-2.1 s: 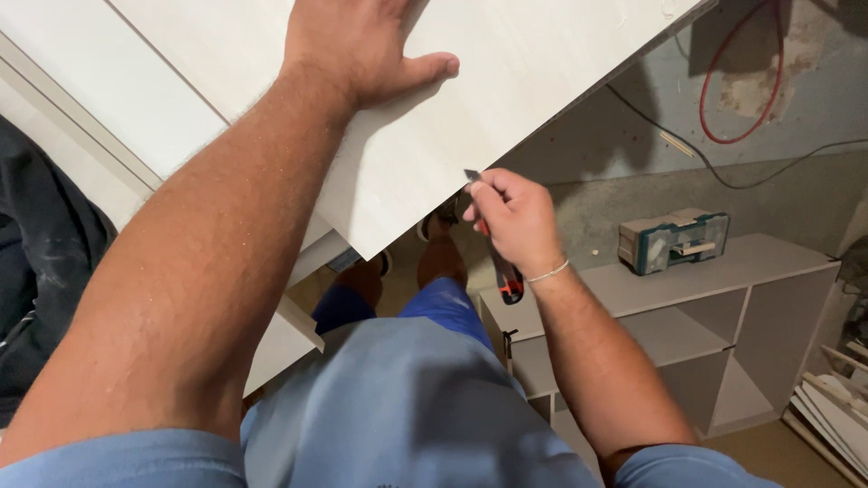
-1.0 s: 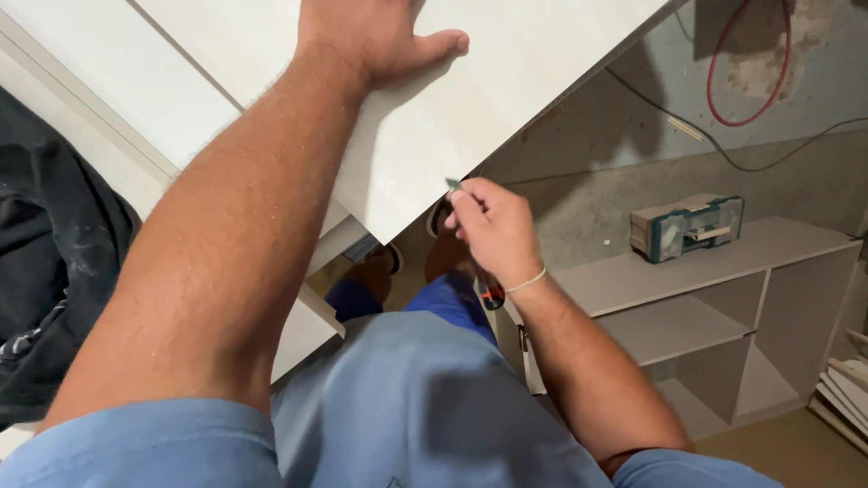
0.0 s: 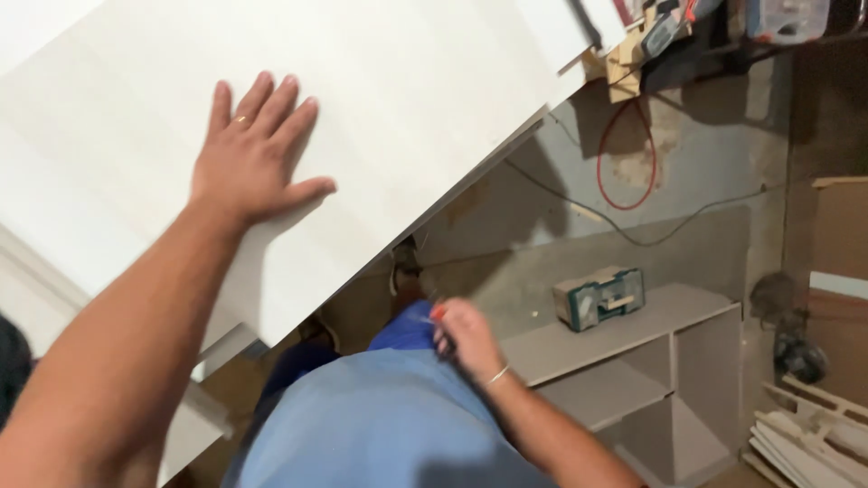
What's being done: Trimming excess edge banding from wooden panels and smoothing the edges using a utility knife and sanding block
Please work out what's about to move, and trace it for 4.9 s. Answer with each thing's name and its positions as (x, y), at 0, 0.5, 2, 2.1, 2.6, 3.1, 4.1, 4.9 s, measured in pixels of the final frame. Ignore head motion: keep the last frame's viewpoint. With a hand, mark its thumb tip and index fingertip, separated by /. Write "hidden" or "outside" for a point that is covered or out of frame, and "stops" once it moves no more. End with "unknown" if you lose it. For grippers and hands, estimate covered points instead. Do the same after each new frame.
black and orange utility knife: (442, 323) (566, 15) (538, 16) stops
left hand: (340, 181)/(315, 96) (530, 239)/(535, 179) (438, 278)/(424, 244) (436, 277)/(416, 240) (425, 273)/(400, 233) (373, 326)/(338, 293) (372, 318)/(349, 284) (103, 380)/(25, 373)
right hand: (445, 310)/(437, 318) (572, 41)/(573, 13) (487, 198)/(481, 164) (477, 205)/(468, 166) (456, 233)/(433, 201) (505, 187)/(495, 148) (460, 226)/(439, 202) (443, 246)/(433, 230)

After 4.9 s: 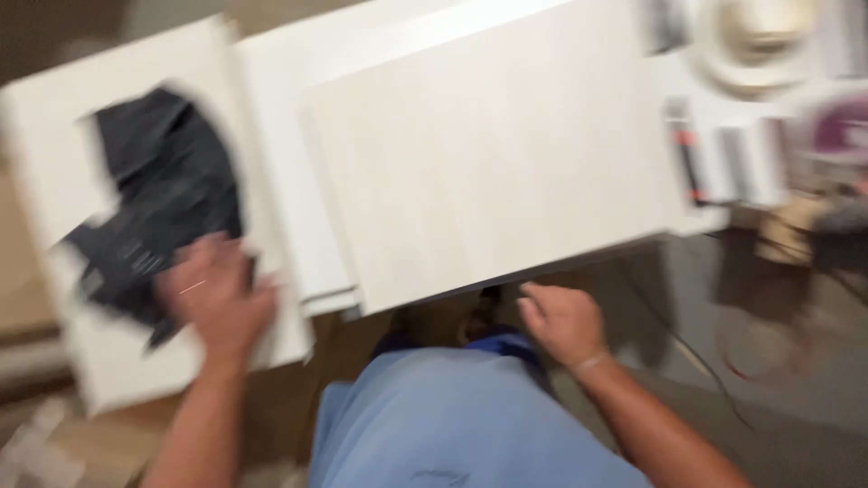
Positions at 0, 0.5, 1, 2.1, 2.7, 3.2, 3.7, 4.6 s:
white sanding block with dark sandpaper: (757, 163) (757, 163) (758, 136) (722, 222) (622, 318) (651, 253) (721, 228) (652, 240)
right hand: (526, 304)/(524, 287) (659, 243)/(686, 229) (736, 151)/(793, 126) (742, 208)/(730, 195) (617, 324)/(621, 309) (626, 266)/(654, 246) (695, 243)/(727, 227) (638, 247)/(657, 238)

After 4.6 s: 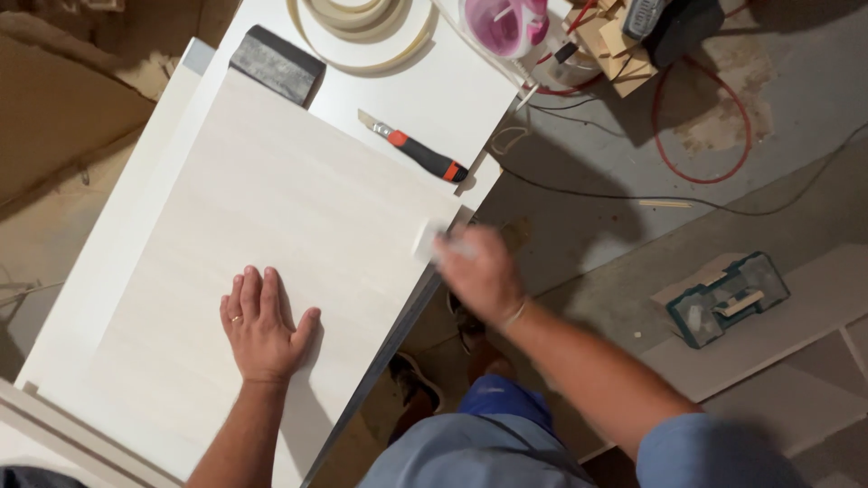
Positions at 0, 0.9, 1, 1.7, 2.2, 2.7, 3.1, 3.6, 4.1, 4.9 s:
white sanding block with dark sandpaper: (441, 244) (354, 396) (343, 420) (344, 408) (314, 464) (332, 452) (339, 434) (383, 346) (312, 449) (447, 238)
left hand: (318, 312)/(269, 271) (276, 373)/(245, 321) (276, 372)/(244, 321) (281, 366)/(240, 308) (283, 363)/(241, 308) (287, 359)/(241, 306) (287, 358)/(243, 304) (285, 363)/(241, 305) (286, 361)/(242, 303) (291, 363)/(246, 309)
right hand: (440, 255)/(444, 238) (357, 400)/(363, 385) (343, 425)/(344, 413) (347, 423)/(351, 408) (317, 474)/(310, 469) (318, 459)/(329, 477) (326, 448)/(324, 443) (379, 361)/(388, 347) (309, 454)/(318, 450) (436, 264)/(453, 253)

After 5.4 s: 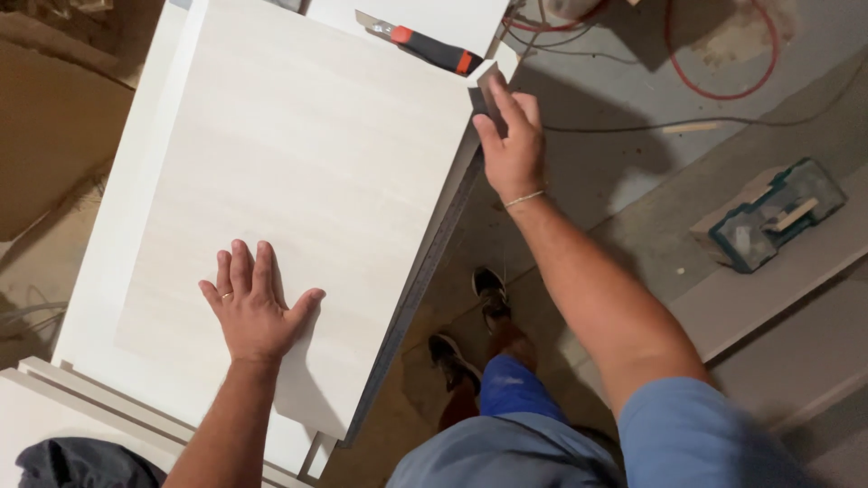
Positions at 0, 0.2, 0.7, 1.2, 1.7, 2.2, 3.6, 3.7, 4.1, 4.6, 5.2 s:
white sanding block with dark sandpaper: (490, 98) (462, 165) (373, 361) (371, 374) (350, 432) (409, 242) (381, 321) (354, 407) (418, 424) (552, 162) outside
left hand: (319, 294)/(265, 244) (318, 294)/(263, 244) (321, 286)/(264, 238) (321, 283)/(264, 236) (322, 284)/(266, 236) (322, 289)/(267, 240) (325, 285)/(267, 237) (323, 284)/(266, 236) (326, 287)/(272, 238) (335, 286)/(277, 242) (259, 416)/(203, 432)
right hand: (479, 118)/(493, 82) (449, 185)/(460, 153) (371, 364)/(375, 370) (366, 379)/(381, 380) (347, 440)/(344, 425) (414, 261)/(432, 257) (377, 327)/(397, 341) (347, 414)/(364, 416) (424, 439)/(420, 425) (548, 187)/(553, 154) (473, 6)/outside

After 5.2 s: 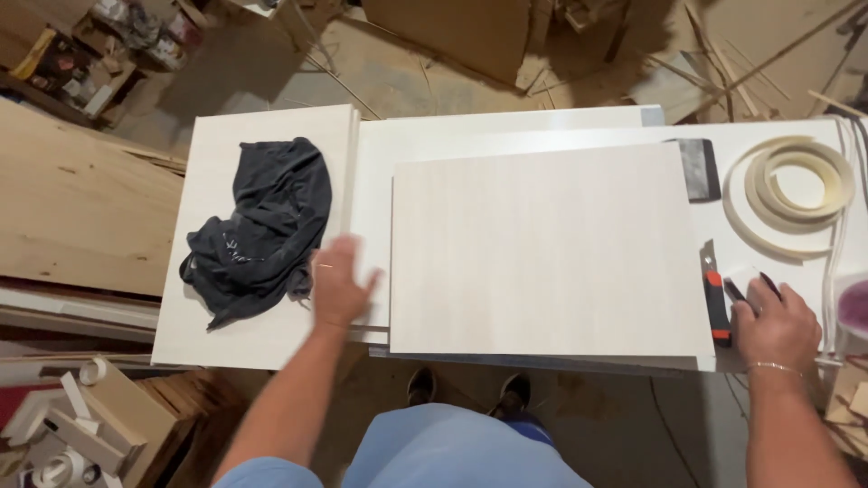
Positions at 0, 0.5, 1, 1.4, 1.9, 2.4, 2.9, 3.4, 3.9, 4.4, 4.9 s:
black cloth with white print: (260, 228) (218, 222) (135, 342) (517, 440) (575, 425) (583, 372) (596, 384) (695, 393) (622, 379) (464, 376) (462, 367)
left hand: (379, 272)/(360, 240) (217, 225)/(223, 229) (222, 448)/(223, 429) (348, 324)/(348, 295) (466, 301)/(475, 260) (517, 279)/(523, 220) (513, 279)/(521, 219) (511, 279)/(521, 219) (519, 279)/(529, 217) stops
right hand: (746, 308)/(754, 289) (646, 347)/(649, 338) (336, 427)/(308, 380) (577, 447)/(572, 436) (578, 389)/(589, 384) (551, 358)/(568, 356) (593, 371)/(604, 373) (692, 378)/(702, 378) (584, 384)/(586, 381) (458, 375)/(449, 355) (428, 366)/(421, 363)

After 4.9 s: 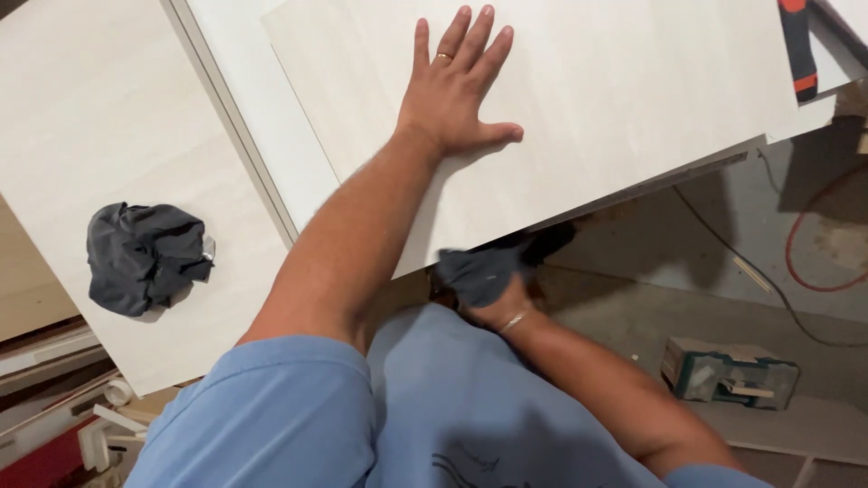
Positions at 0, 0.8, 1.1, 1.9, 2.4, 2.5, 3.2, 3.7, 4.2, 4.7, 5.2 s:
black cloth with white print: (488, 268) (432, 273) (534, 233) (700, 176) (594, 214) (522, 263) (645, 180) (678, 173) (448, 261) (430, 335) (533, 178)
left hand: (523, 136)/(509, 32) (534, 129)/(513, 27) (524, 131)/(507, 31) (518, 136)/(501, 39) (522, 132)/(505, 34) (526, 132)/(509, 33) (515, 136)/(502, 38) (516, 137)/(503, 39) (522, 134)/(508, 34) (476, 248)/(480, 187) (399, 250)/(376, 240)
right hand: (448, 278)/(439, 278) (442, 267)/(442, 272) (535, 237)/(536, 239) (771, 104)/(733, 138) (568, 198)/(552, 226) (565, 209)/(546, 217) (723, 137)/(683, 159) (738, 129)/(703, 153) (446, 248)/(433, 272) (473, 348)/(468, 306) (479, 155)/(483, 148)

